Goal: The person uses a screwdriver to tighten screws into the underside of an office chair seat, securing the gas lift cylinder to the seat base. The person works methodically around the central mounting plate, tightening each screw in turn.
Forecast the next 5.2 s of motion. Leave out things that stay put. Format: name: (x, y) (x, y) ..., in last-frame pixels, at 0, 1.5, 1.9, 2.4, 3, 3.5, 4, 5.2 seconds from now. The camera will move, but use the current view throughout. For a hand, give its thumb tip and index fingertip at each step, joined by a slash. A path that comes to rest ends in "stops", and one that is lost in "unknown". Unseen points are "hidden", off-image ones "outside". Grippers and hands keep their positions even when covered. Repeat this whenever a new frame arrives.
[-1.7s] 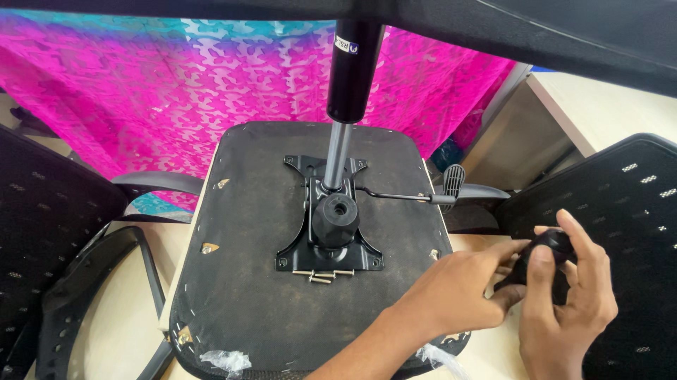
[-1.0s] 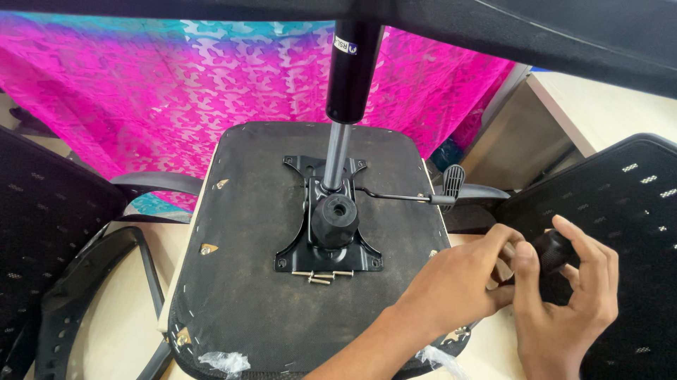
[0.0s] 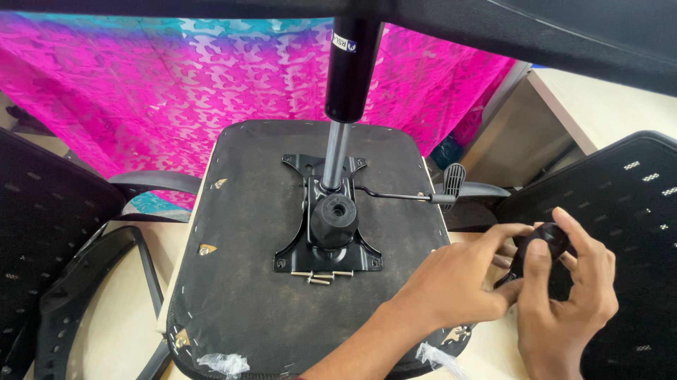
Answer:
black-handled screwdriver: (520, 264) (530, 277) (529, 274) (531, 276) (527, 274) (527, 277) (527, 279) (524, 284)
left hand: (527, 291)/(523, 238) (536, 301)/(526, 256) (536, 302)/(528, 258) (535, 302)/(530, 259) (535, 301)/(522, 256) (536, 302)/(520, 259) (535, 306)/(523, 266) (466, 341)/(461, 330)
right hand: (540, 240)/(562, 212) (565, 246)/(577, 222) (564, 249)/(581, 224) (572, 250)/(577, 225) (551, 246)/(574, 223) (553, 246)/(572, 227) (550, 249)/(570, 231) (564, 249)/(581, 221)

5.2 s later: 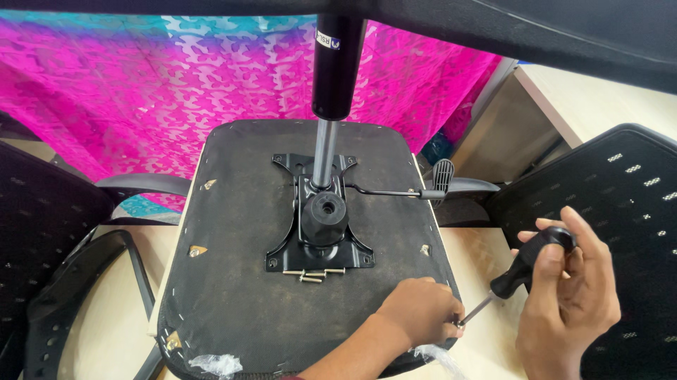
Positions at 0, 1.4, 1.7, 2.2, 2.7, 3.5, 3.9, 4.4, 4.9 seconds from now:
black-handled screwdriver: (512, 279) (505, 245) (471, 248) (469, 225) (463, 216) (459, 213) (460, 208) stops
silver screw: (459, 325) (356, 274) (341, 276) (317, 280) stops
left hand: (459, 336)/(455, 326) (361, 282)/(359, 274) (323, 287)/(324, 279) (403, 281)/(408, 264) (419, 267)/(419, 243) (427, 258)/(419, 227) (472, 215)/(468, 175) (473, 219)/(469, 188) (467, 225)/(460, 195)
right hand: (550, 243)/(566, 214) (539, 215)/(567, 196) (489, 213)/(509, 192) (487, 198)/(508, 189) (472, 194)/(489, 175) (481, 187)/(483, 161) (486, 187)/(486, 164) (479, 189)/(483, 164) (478, 193)/(487, 168)

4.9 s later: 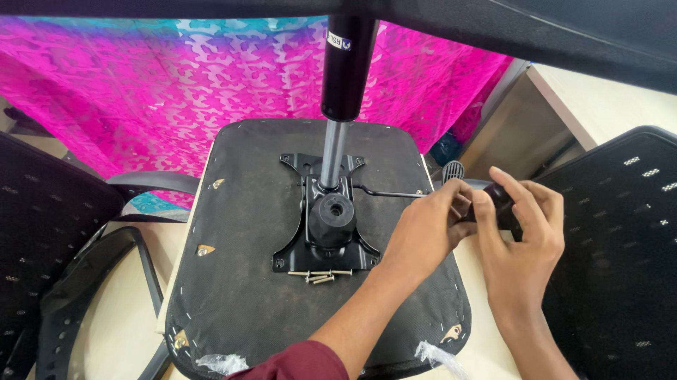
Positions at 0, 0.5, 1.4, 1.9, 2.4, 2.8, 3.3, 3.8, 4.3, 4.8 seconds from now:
left hand: (475, 229)/(468, 198) (478, 232)/(476, 190) (475, 233)/(477, 192) (483, 227)/(478, 186) (486, 222)/(489, 181) (482, 225)/(482, 182) (484, 227)/(488, 182) (483, 223)/(487, 185) (485, 229)/(487, 192) (480, 233)/(480, 196)
right hand: (487, 197)/(496, 171) (481, 198)/(496, 168) (479, 199)/(498, 169) (473, 198)/(492, 168) (493, 195)/(504, 166) (478, 196)/(501, 165) (490, 199)/(500, 169) (490, 201)/(506, 166) (492, 203)/(510, 169) (485, 205)/(505, 175)

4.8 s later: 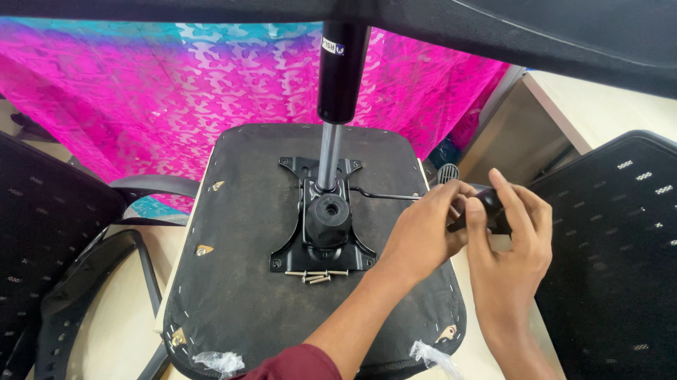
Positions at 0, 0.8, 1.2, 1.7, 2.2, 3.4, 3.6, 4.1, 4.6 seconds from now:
black-handled screwdriver: (464, 218) (465, 216) (467, 214) (464, 214) (461, 212) (452, 203) (454, 204) (460, 213) (465, 211)
left hand: (474, 231)/(474, 195) (478, 228)/(475, 190) (481, 227)/(480, 189) (472, 228)/(470, 192) (482, 222)/(467, 188) (471, 216)/(462, 188) (475, 219)/(465, 186) (482, 227)/(471, 187) (480, 226)/(480, 182)
right hand: (477, 203)/(496, 173) (477, 204)/(495, 175) (483, 202)/(496, 172) (475, 203)/(495, 170) (468, 204)/(489, 171) (458, 204)/(479, 175) (453, 206)/(478, 175) (470, 198)/(483, 173) (483, 196)/(498, 163)

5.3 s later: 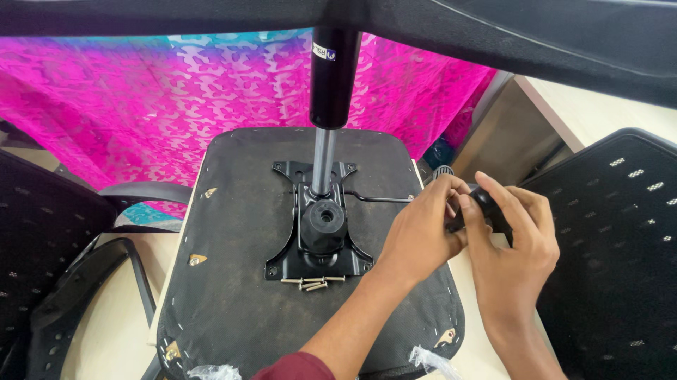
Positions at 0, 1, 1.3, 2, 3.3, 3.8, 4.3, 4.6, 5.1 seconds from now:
left hand: (473, 231)/(464, 190) (483, 227)/(482, 183) (480, 228)/(472, 184) (478, 228)/(468, 192) (477, 226)/(469, 189) (480, 229)/(476, 189) (486, 226)/(473, 184) (483, 223)/(473, 187) (483, 224)/(476, 179)
right hand: (473, 202)/(487, 175) (486, 200)/(497, 168) (479, 198)/(491, 171) (480, 197)/(493, 170) (476, 195)/(486, 172) (483, 194)/(494, 171) (490, 194)/(505, 163) (482, 196)/(497, 170) (486, 193)/(497, 168)

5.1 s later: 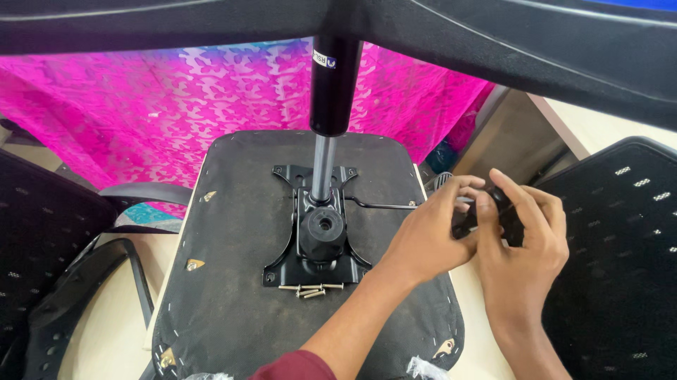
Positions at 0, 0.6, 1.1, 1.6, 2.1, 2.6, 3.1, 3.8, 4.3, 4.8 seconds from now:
left hand: (484, 231)/(477, 185) (493, 234)/(487, 190) (489, 237)/(487, 196) (488, 232)/(480, 190) (487, 236)/(484, 188) (487, 234)/(487, 191) (483, 232)/(478, 193) (490, 232)/(491, 184) (496, 231)/(489, 186) (497, 232)/(488, 188)
right hand: (487, 200)/(498, 175) (499, 203)/(520, 171) (500, 205)/(516, 176) (491, 198)/(506, 169) (493, 201)/(511, 169) (502, 203)/(511, 170) (490, 199)/(500, 167) (500, 208)/(513, 172) (502, 206)/(509, 179) (499, 204)/(515, 174)

